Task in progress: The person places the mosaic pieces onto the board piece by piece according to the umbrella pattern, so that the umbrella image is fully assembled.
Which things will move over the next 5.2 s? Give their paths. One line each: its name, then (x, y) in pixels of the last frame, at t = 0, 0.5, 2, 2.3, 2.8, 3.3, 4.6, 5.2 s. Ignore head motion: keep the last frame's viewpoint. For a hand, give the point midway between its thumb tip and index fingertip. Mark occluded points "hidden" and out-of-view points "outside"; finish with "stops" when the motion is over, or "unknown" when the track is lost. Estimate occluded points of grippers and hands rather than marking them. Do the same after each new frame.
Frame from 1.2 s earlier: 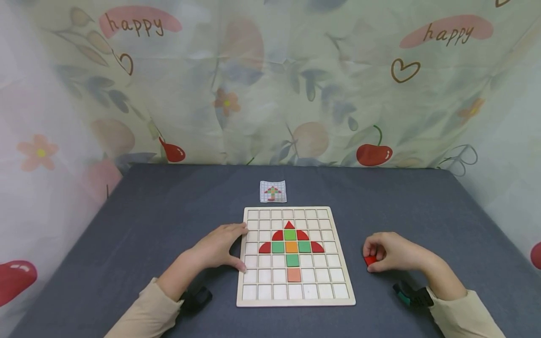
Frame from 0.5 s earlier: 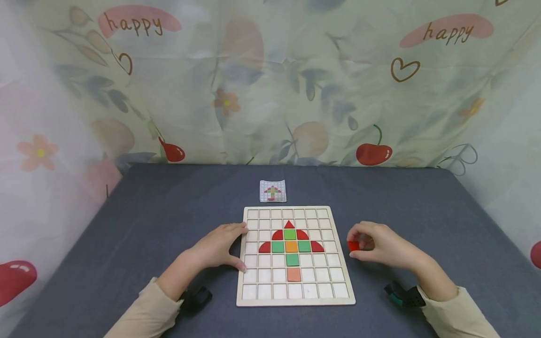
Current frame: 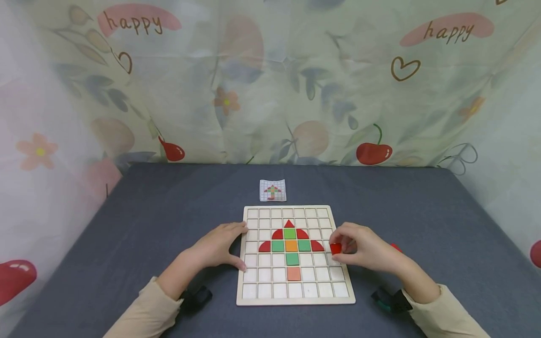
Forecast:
red quarter-circle mosaic piece: (336, 249) (325, 251) (297, 287) stops
right hand: (330, 250) (318, 252) (294, 286) (292, 288) (291, 287) (312, 255) (387, 248) (380, 242)

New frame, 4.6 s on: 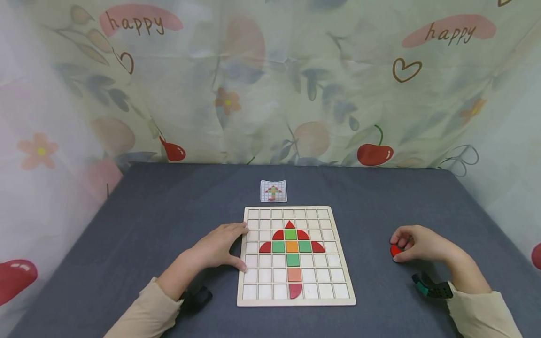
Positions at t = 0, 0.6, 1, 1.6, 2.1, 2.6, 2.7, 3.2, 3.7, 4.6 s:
red quarter-circle mosaic piece: (395, 251) (389, 244) (373, 239) (350, 242) (330, 247) (319, 251) (318, 252) (303, 263) (290, 276) (282, 289)
right hand: (388, 249) (381, 243) (366, 239) (344, 241) (326, 246) (316, 250) (314, 251) (300, 261) (287, 274) (278, 287)

